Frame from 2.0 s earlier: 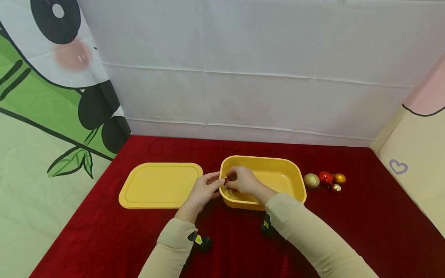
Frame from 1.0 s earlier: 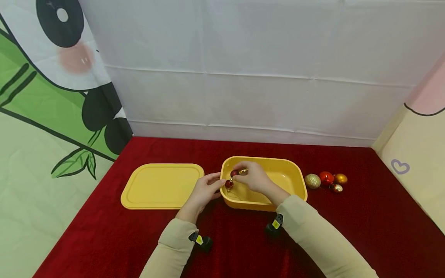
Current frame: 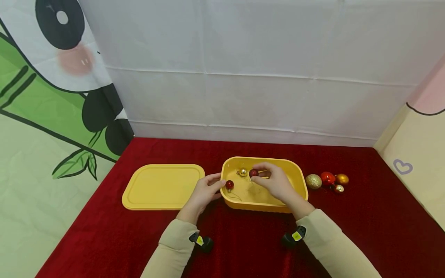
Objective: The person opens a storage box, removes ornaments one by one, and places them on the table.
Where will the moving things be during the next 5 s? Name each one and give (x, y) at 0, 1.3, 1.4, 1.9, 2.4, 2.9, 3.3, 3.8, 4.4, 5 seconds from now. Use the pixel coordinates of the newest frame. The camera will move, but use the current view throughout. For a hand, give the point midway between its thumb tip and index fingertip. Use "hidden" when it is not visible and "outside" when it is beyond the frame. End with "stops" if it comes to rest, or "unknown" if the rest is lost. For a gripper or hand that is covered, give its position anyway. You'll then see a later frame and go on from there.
small matte dark red ornament: (254, 174) (293, 167) (295, 167) (316, 164) (332, 163) (351, 164) (352, 170) (351, 177) (345, 183) (343, 184)
right hand: (246, 173) (283, 167) (285, 167) (305, 164) (322, 163) (340, 163) (343, 169) (341, 175) (335, 181) (338, 178)

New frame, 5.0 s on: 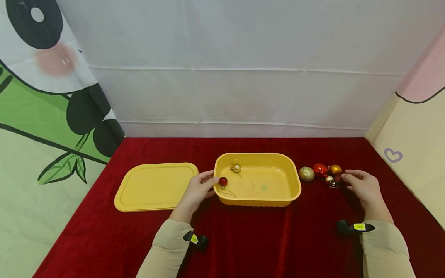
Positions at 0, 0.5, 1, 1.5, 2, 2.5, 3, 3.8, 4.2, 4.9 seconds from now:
right hand: (333, 172) (335, 166) (329, 163) (319, 162) (306, 161) (292, 159) (269, 162) (243, 168) (232, 168) (219, 172)

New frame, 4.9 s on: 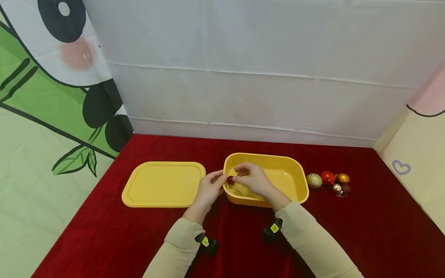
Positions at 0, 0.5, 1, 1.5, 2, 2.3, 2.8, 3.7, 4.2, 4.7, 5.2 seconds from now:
small shiny red ornament: (230, 180) (230, 180) (230, 182) (232, 179) (242, 173) (249, 172) (261, 172) (288, 168) (303, 169) (314, 170) (328, 169)
right hand: (227, 174) (225, 179) (223, 183) (224, 180) (233, 173) (241, 172) (253, 172) (279, 168) (294, 168) (305, 170) (319, 169)

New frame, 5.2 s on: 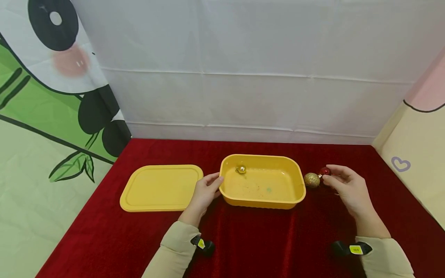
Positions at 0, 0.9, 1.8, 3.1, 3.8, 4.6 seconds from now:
small shiny red ornament: (325, 172) (350, 174) (353, 184) (355, 197) stops
right hand: (315, 172) (340, 173) (345, 182) (344, 181) (333, 173) (302, 169)

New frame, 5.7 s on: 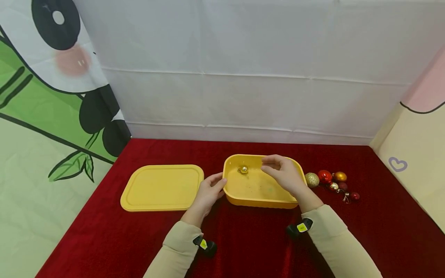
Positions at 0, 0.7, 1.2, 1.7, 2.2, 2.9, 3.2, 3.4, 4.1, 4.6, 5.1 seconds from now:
small shiny gold ornament: (244, 170) (244, 170) (244, 170) (243, 170) (236, 175) (230, 181) (233, 178) (238, 178) (258, 177) (270, 177) (285, 176)
right hand: (255, 164) (239, 164) (238, 168) (236, 170) (231, 176) (223, 181) (227, 178) (230, 178) (250, 177) (263, 177) (277, 176)

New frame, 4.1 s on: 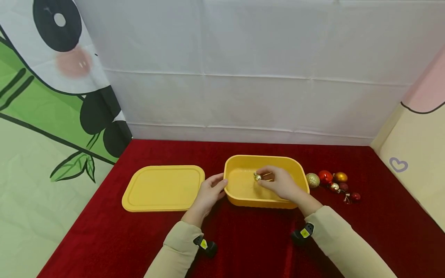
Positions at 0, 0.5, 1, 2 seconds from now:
small shiny gold ornament: (258, 178) (271, 177) (285, 176) (316, 182)
right hand: (250, 177) (263, 177) (278, 176) (307, 180)

